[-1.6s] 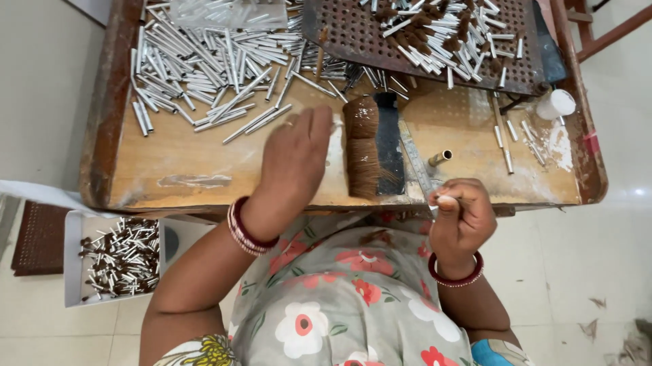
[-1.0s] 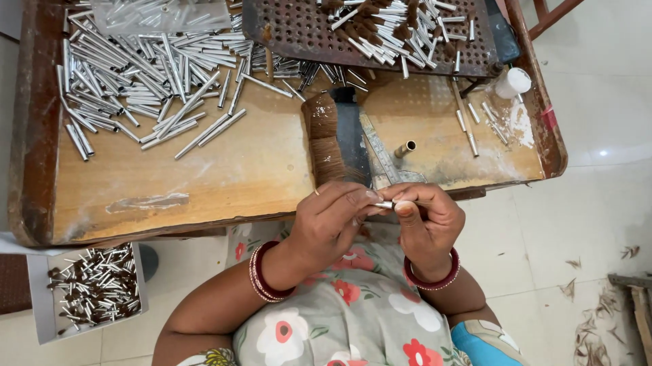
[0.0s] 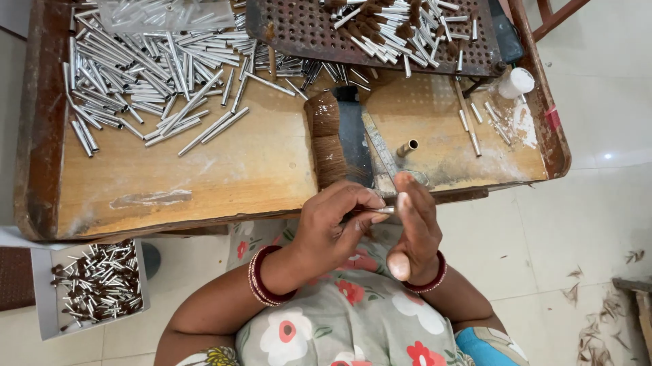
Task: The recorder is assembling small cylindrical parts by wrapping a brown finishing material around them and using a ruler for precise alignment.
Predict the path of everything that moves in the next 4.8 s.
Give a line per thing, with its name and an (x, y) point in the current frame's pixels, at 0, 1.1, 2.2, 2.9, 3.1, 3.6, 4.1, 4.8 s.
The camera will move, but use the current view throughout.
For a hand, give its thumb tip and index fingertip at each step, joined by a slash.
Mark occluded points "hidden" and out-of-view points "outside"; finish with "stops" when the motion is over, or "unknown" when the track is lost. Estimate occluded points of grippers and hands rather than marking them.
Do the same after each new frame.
wooden-handled poking tool: (468, 117) (468, 117) (377, 192) (468, 144) stops
short silver metal ferrule: (381, 210) (367, 184) (328, 166) (384, 210) (384, 216) (376, 224) (382, 210) (424, 218)
tuft of brown bristles: (394, 210) hidden (317, 159) (375, 209) hidden hidden hidden (418, 208)
left hand: (371, 215)/(376, 204) (368, 194)/(366, 186) (328, 172)/(331, 166) (386, 224)/(386, 208) (370, 211)/(373, 203) (363, 207)/(364, 209) (380, 222)/(380, 224) (392, 252)/(378, 237)
right hand: (403, 266)/(409, 194) (401, 179)/(410, 165) (405, 210)/(411, 201) (386, 227)/(392, 206) (387, 226)/(394, 212) (380, 232)/(388, 224) (384, 230)/(391, 219) (431, 223)/(434, 217)

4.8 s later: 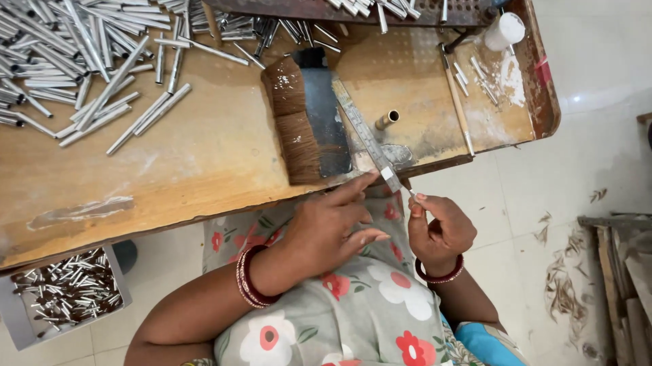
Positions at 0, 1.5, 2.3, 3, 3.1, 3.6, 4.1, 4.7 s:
tuft of brown bristles: hidden hidden hidden (316, 179) (345, 178) (355, 198) (367, 178) (435, 120)
left hand: (378, 238)/(363, 223) (287, 163)/(267, 133) (268, 180)/(217, 145) (302, 190)/(300, 183) (298, 193)/(297, 182) (352, 204)/(348, 204) (351, 176)/(346, 182) (387, 142)/(370, 113)
right hand: (419, 200)/(423, 194) outside (318, 196)/(321, 184) (322, 177)/(331, 173) (348, 181)/(356, 171) (352, 208)/(366, 183) (436, 148)/(466, 132) (446, 118)/(442, 121)

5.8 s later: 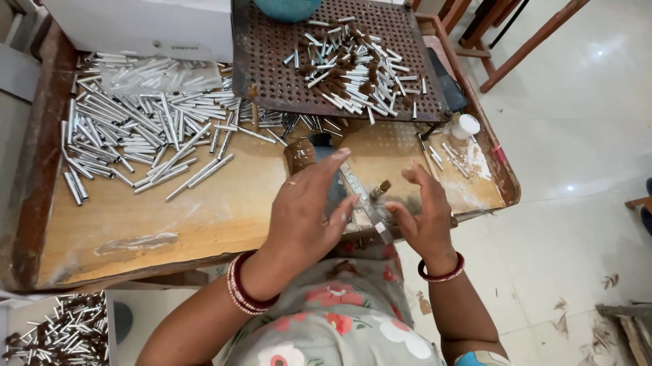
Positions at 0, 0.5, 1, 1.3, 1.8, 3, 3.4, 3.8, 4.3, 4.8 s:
tuft of brown bristles: (385, 185) (388, 191) (389, 188) (386, 186) (384, 184) (365, 230) (396, 216) (398, 213) (401, 214) (388, 231)
left hand: (353, 200)/(343, 152) (291, 195)/(281, 195) (281, 196)/(271, 191) (282, 199)/(271, 195) (285, 200)/(274, 197) (360, 233)/(357, 236) (191, 137)/(193, 131) (213, 144)/(206, 135) (161, 127)/(150, 119) (349, 227)/(353, 220)
right hand: (388, 200)/(414, 165) (377, 199)/(384, 186) (373, 197)/(388, 188) (371, 196)/(385, 190) (384, 177)/(389, 177) (369, 225)/(375, 227) (405, 214)/(408, 208) (405, 211)/(407, 208) (405, 212)/(409, 209) (396, 231)/(396, 223)

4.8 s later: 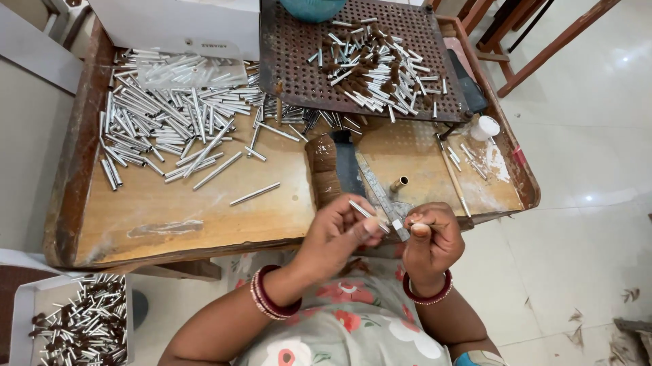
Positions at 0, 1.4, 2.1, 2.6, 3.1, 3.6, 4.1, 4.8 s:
wooden-handled poking tool: (454, 178) (454, 178) (454, 178) (454, 178) (454, 178) (437, 160) (364, 222) (405, 158)
short silver metal ferrule: (367, 215) (368, 238) (363, 236) (370, 241) (366, 219) (331, 202) (320, 196) (346, 217)
tuft of brown bristles: (410, 226) (380, 239) (376, 235) hidden hidden hidden hidden (338, 211)
left hand: (371, 220)/(375, 214) (350, 242)/(357, 230) (352, 242)/(352, 231) (357, 249)/(360, 235) (358, 226)/(361, 217) (335, 212)/(335, 206) (318, 201)/(320, 196) (350, 227)/(349, 222)
right hand: (417, 226)/(418, 219) (376, 248)/(380, 234) (389, 289)/(382, 216) (369, 246)/(377, 232) (373, 235)/(378, 222) (447, 179)/(457, 182) (387, 233)/(396, 229) (390, 212)/(396, 199)

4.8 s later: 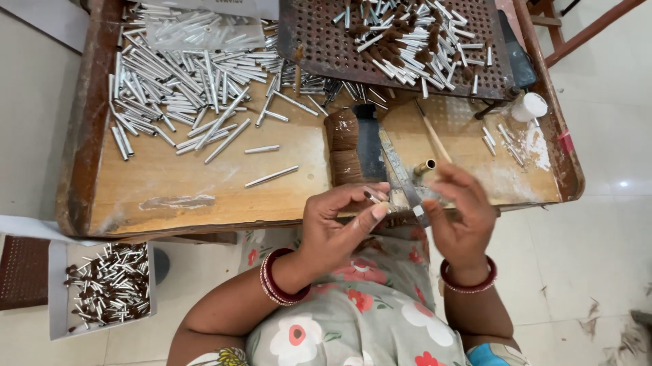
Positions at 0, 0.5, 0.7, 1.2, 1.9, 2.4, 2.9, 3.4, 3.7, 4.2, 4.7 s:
short silver metal ferrule: (376, 198) (390, 226) (389, 228) (392, 225) (435, 234) (430, 234) (406, 226) hidden hidden hidden hidden
tuft of brown bristles: (368, 191) hidden hidden hidden (429, 223) (423, 224) (403, 219) hidden hidden hidden hidden
left hand: (379, 209)/(378, 203) (379, 215)/(380, 212) (374, 212)/(376, 214) (395, 230)/(392, 227) (399, 264)/(397, 245) (399, 257)/(386, 246) (402, 235)/(398, 227) (352, 213)/(341, 152) (367, 203)/(328, 149) (329, 209)/(321, 177) (344, 207)/(340, 198)
right hand: (424, 196)/(432, 182) (394, 235)/(404, 225) (393, 239)/(403, 228) (394, 237)/(402, 230) (441, 241)/(441, 232) (437, 244)/(434, 232) (401, 251)/(408, 237) (442, 61)/(455, 33) (379, 202)/(383, 188) (348, 203)/(351, 199) (352, 199)/(359, 199)

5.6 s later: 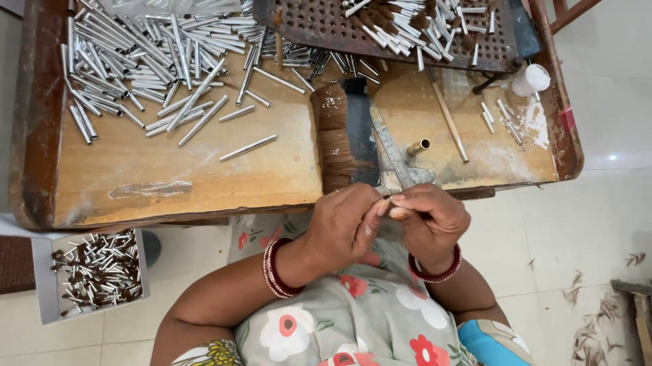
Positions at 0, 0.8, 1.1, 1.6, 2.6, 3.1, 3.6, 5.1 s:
small brass cylinder mould: (419, 147) (419, 147) (422, 147) (429, 146) (444, 150) (431, 148) (431, 148) hidden
tuft of brown bristles: (388, 198) (447, 151) (438, 148) (435, 142) (446, 146) (437, 143) (446, 156) (448, 142)
left hand: (383, 204)/(377, 206) (407, 161)/(397, 145) (420, 152)/(436, 113) (411, 154)/(434, 104) (326, 153)/(318, 163) (320, 149)/(313, 149) (366, 167)/(363, 152) (422, 153)/(458, 99)
right hand: (395, 207)/(400, 200) (457, 150)/(457, 150) (444, 142)/(442, 143) (416, 184)/(447, 129) (424, 151)/(442, 146) (432, 145)/(446, 133) (463, 152)/(457, 152) (450, 140)/(449, 142)

